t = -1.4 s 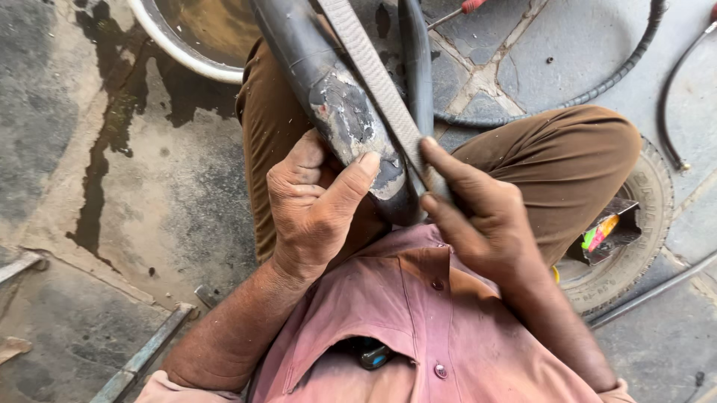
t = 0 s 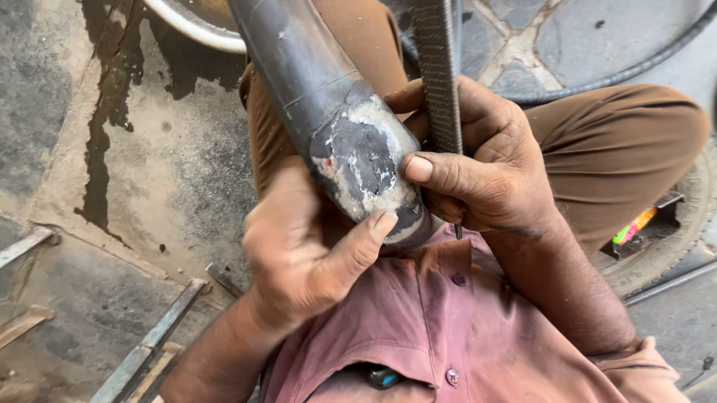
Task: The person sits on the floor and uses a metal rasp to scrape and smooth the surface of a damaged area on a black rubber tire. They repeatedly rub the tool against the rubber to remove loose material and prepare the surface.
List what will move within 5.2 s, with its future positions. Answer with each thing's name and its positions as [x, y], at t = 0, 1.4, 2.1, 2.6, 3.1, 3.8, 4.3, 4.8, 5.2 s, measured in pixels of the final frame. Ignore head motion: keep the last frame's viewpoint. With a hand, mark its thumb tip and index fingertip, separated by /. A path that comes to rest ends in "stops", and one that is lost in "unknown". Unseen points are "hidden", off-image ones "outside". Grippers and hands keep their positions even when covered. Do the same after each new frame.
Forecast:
black rubber inner tube: [361, 151] [357, 135] [352, 140] [351, 141] [351, 143] [354, 130] [344, 129] [350, 139] [349, 137]
flat metal rasp: [439, 90] [427, 81] [425, 81] [422, 81] [418, 86] [423, 102] [418, 107] [427, 110] [427, 101]
left hand: [385, 217]/[361, 178] [397, 194]/[368, 150] [383, 197]/[367, 159] [385, 195]/[369, 168] [387, 205]/[369, 173] [380, 190]/[366, 158] [359, 181]/[368, 152] [379, 187]/[378, 172] [356, 193]/[312, 163]
right hand: [412, 162]/[394, 102] [396, 157]/[381, 88] [392, 158]/[380, 86] [389, 156]/[378, 86] [382, 167]/[372, 80] [387, 170]/[379, 68] [384, 159]/[380, 74] [392, 159]/[385, 78] [391, 162]/[383, 80]

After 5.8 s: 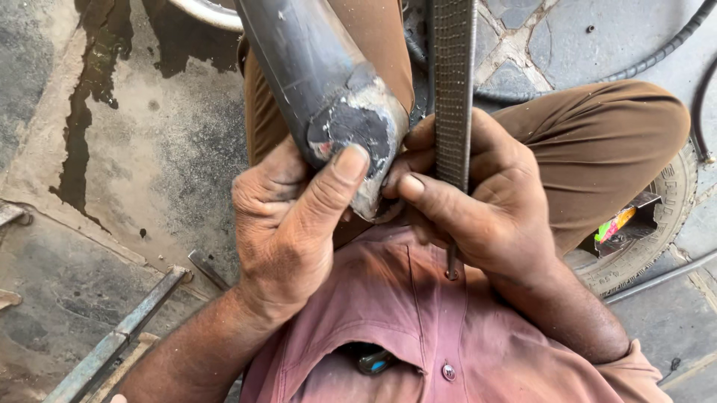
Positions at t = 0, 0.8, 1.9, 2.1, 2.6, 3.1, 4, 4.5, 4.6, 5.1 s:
black rubber inner tube: [354, 128] [370, 133] [356, 126] [351, 125] [366, 116] [387, 127] [379, 122] stops
flat metal rasp: [453, 106] [453, 105] [460, 99] [447, 93] [525, 98] [312, 91] [414, 89] [408, 89] [422, 82] [432, 83]
left hand: [344, 169]/[359, 142] [375, 169]/[389, 159] [351, 159]/[367, 154] [378, 191]/[364, 141] [382, 178]/[373, 135] [398, 192]/[391, 164] [398, 185]/[390, 174] [398, 180]/[390, 172] [398, 181]/[389, 173] [393, 184]/[386, 171]
right hand: [409, 182]/[417, 142] [408, 161]/[416, 118] [419, 154]/[418, 114] [428, 141]/[411, 108] [455, 206]/[470, 149] [413, 165]/[431, 141] [412, 162]/[423, 149] [414, 165]/[418, 150] [413, 166]/[418, 152] [411, 168]/[413, 158]

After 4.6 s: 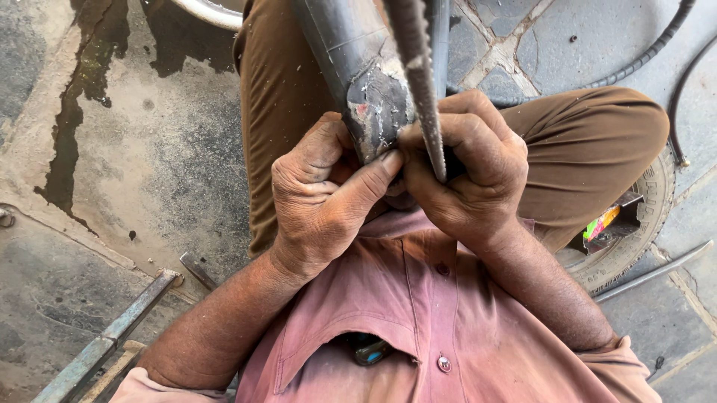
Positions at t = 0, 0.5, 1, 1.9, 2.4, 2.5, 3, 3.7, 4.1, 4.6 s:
black rubber inner tube: [378, 98] [376, 103] [377, 101] [376, 91] [370, 78] [368, 86] [359, 98] [341, 101] [355, 103] [351, 108]
flat metal rasp: [417, 65] [427, 65] [484, 60] [482, 20] [468, 25] [464, 27] [450, 44] [428, 52] [450, 44] [456, 49]
left hand: [394, 159]/[386, 152] [390, 162]/[383, 148] [392, 161]/[387, 146] [392, 179]/[330, 159] [382, 165]/[347, 116] [375, 161]/[351, 124] [359, 144]/[350, 134] [346, 139]/[335, 139] [353, 143]/[343, 137] [351, 154]/[348, 150]
right hand: [408, 148]/[414, 130] [406, 149]/[409, 137] [408, 150]/[413, 137] [420, 107]/[414, 95] [416, 95]/[406, 82] [416, 107]/[404, 99] [403, 127]/[393, 108] [376, 136]/[375, 132] [399, 128]/[394, 116] [394, 138]/[386, 120]

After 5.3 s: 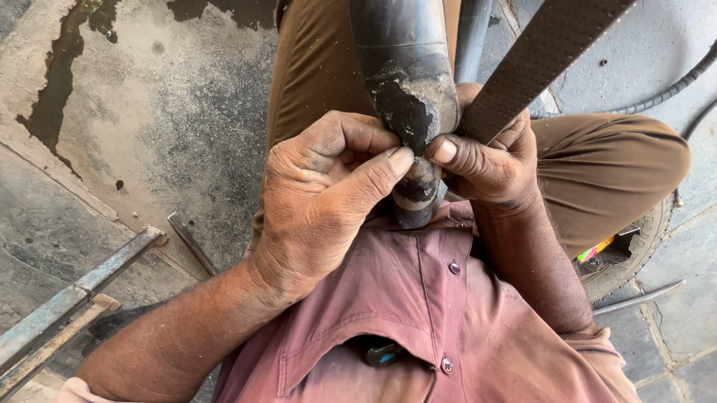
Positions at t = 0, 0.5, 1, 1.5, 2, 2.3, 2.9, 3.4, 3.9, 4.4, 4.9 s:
black rubber inner tube: [406, 110] [406, 110] [405, 110] [405, 113] [405, 113] [404, 112] [411, 108] [409, 99] [404, 87] [405, 89] [400, 96]
flat metal rasp: [532, 62] [535, 62] [533, 63] [533, 62] [532, 63] [531, 64] [522, 63] [500, 71] [487, 74] [484, 76] [479, 75]
left hand: [397, 157]/[398, 149] [397, 163]/[397, 156] [391, 164]/[393, 158] [393, 166]/[394, 157] [395, 162]/[392, 155] [397, 164]/[393, 156] [393, 162]/[396, 148] [402, 159]/[417, 132] [417, 152]/[397, 137] [407, 138]/[398, 135] [392, 143]/[375, 151]
right hand: [441, 149]/[435, 131] [443, 150]/[438, 132] [441, 151]/[435, 132] [440, 152]/[435, 134] [439, 151]/[436, 131] [441, 151]/[437, 131] [451, 139]/[439, 118] [447, 128]/[440, 92] [440, 129]/[433, 97] [433, 128]/[427, 107] [432, 128]/[421, 108]

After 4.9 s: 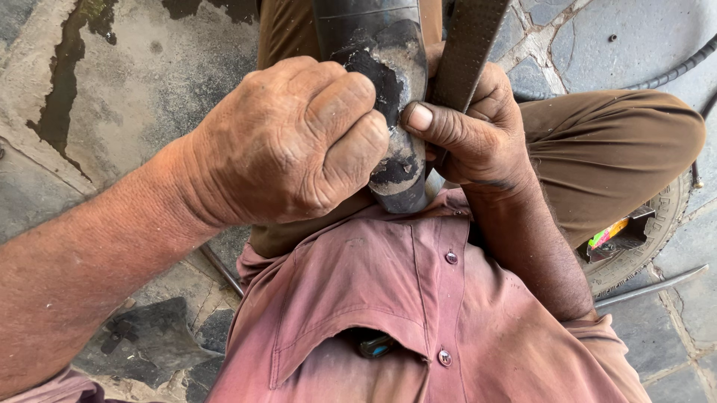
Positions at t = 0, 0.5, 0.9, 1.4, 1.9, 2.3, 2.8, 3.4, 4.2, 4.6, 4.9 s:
black rubber inner tube: [379, 81] [378, 73] [373, 76] [382, 69] [375, 85] [385, 84] [394, 91] [405, 87] [395, 61] [401, 59] [402, 72]
flat metal rasp: [464, 54] [466, 49] [462, 51] [460, 58] [462, 56] [475, 53] [483, 38] [488, 38] [500, 46] [457, 66] [432, 105]
left hand: [371, 131]/[350, 140] [376, 135]/[396, 96] [367, 139]/[374, 101] [384, 125]/[365, 121] [348, 151]/[337, 155] [298, 101]/[307, 105] [385, 158]/[403, 112] [401, 156]/[415, 112] [397, 140]/[401, 103] [405, 139]/[408, 108] [416, 153]/[423, 120]
right hand: [417, 113]/[406, 93] [419, 105]/[410, 80] [413, 110]/[404, 84] [411, 115]/[405, 103] [415, 107]/[404, 84] [423, 117]/[412, 71] [435, 109]/[425, 86] [445, 93]/[429, 64] [459, 78]/[459, 47] [463, 198]/[500, 123] [464, 241]/[476, 175]

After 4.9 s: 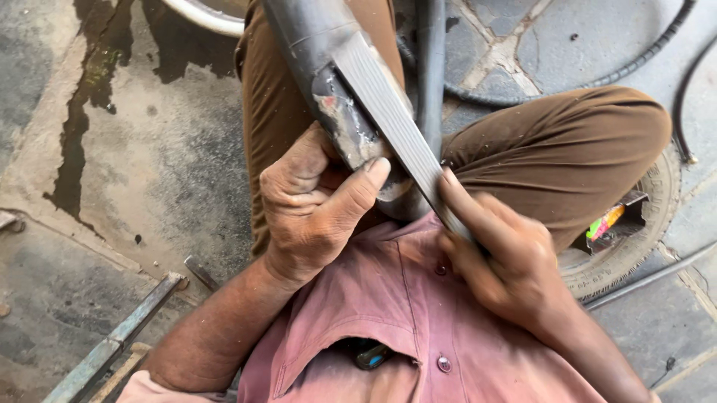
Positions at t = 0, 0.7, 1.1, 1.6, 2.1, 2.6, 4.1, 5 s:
black rubber inner tube: [350, 103] [350, 93] [359, 87] [349, 91] [359, 91] [354, 82] [365, 137] [356, 131]
flat metal rasp: [394, 123] [414, 115] [406, 98] [403, 127] [397, 133] [383, 110] [411, 70] [403, 58]
left hand: [377, 167]/[376, 138] [370, 164]/[365, 140] [380, 156]/[374, 145] [374, 157]/[372, 135] [377, 161]/[369, 125] [378, 162]/[369, 118] [349, 167]/[340, 140] [334, 149]/[324, 97]
right hand: [450, 239]/[444, 177] [460, 243]/[462, 173] [454, 226]/[458, 156] [454, 249]/[451, 181] [452, 245]/[446, 179] [435, 228]/[433, 165] [399, 106]/[377, 62] [392, 94]/[371, 59]

